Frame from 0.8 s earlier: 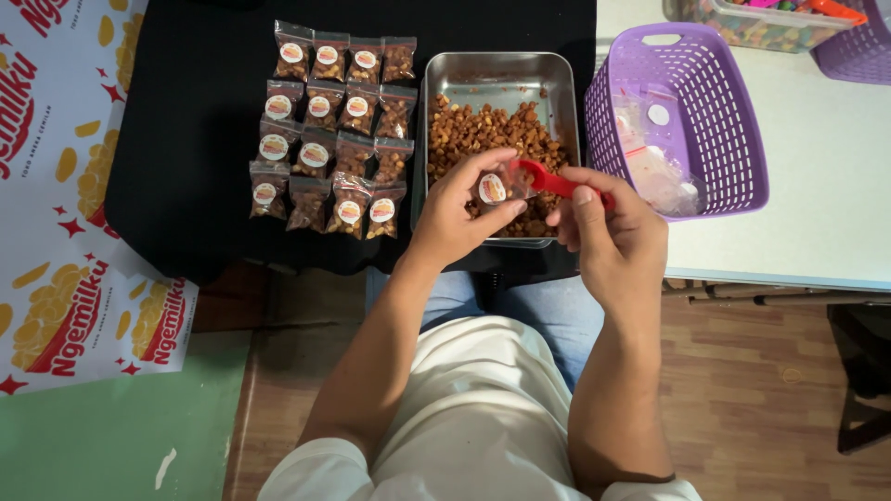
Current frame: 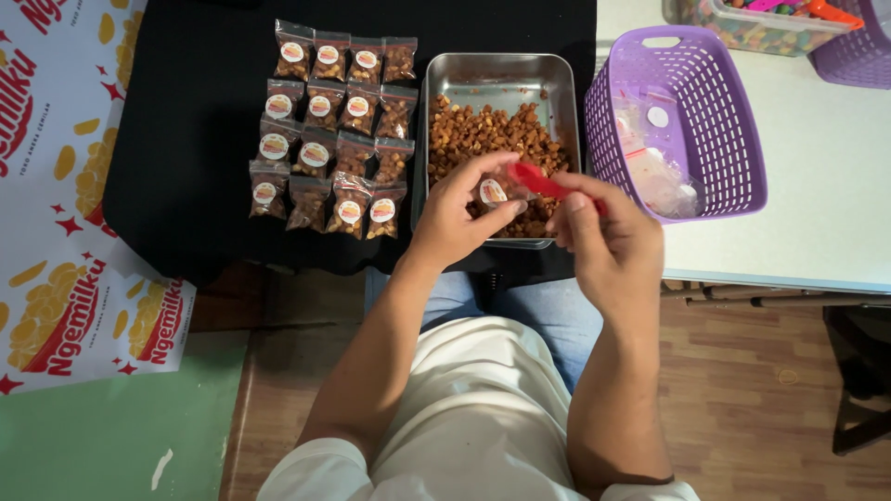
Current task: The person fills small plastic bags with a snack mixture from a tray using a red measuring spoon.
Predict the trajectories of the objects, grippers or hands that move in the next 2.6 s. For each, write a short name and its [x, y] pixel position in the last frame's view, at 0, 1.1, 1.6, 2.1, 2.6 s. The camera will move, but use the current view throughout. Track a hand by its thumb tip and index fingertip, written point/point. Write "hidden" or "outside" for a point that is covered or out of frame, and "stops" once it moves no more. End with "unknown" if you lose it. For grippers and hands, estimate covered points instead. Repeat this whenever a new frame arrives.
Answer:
red measuring spoon: [548, 185] [560, 178] [526, 202] [512, 201] [506, 203]
small clear plastic snack bag with round label: [497, 191] [459, 189] [417, 175] [424, 158] [438, 155]
left hand: [522, 203]/[513, 153] [442, 155]/[487, 136] [371, 138]/[429, 148] [400, 136]/[421, 141] [452, 147]/[452, 128]
right hand: [577, 194]/[558, 179] [593, 182]/[573, 171] [543, 200]/[525, 194] [530, 195]/[511, 193] [521, 200]/[505, 198]

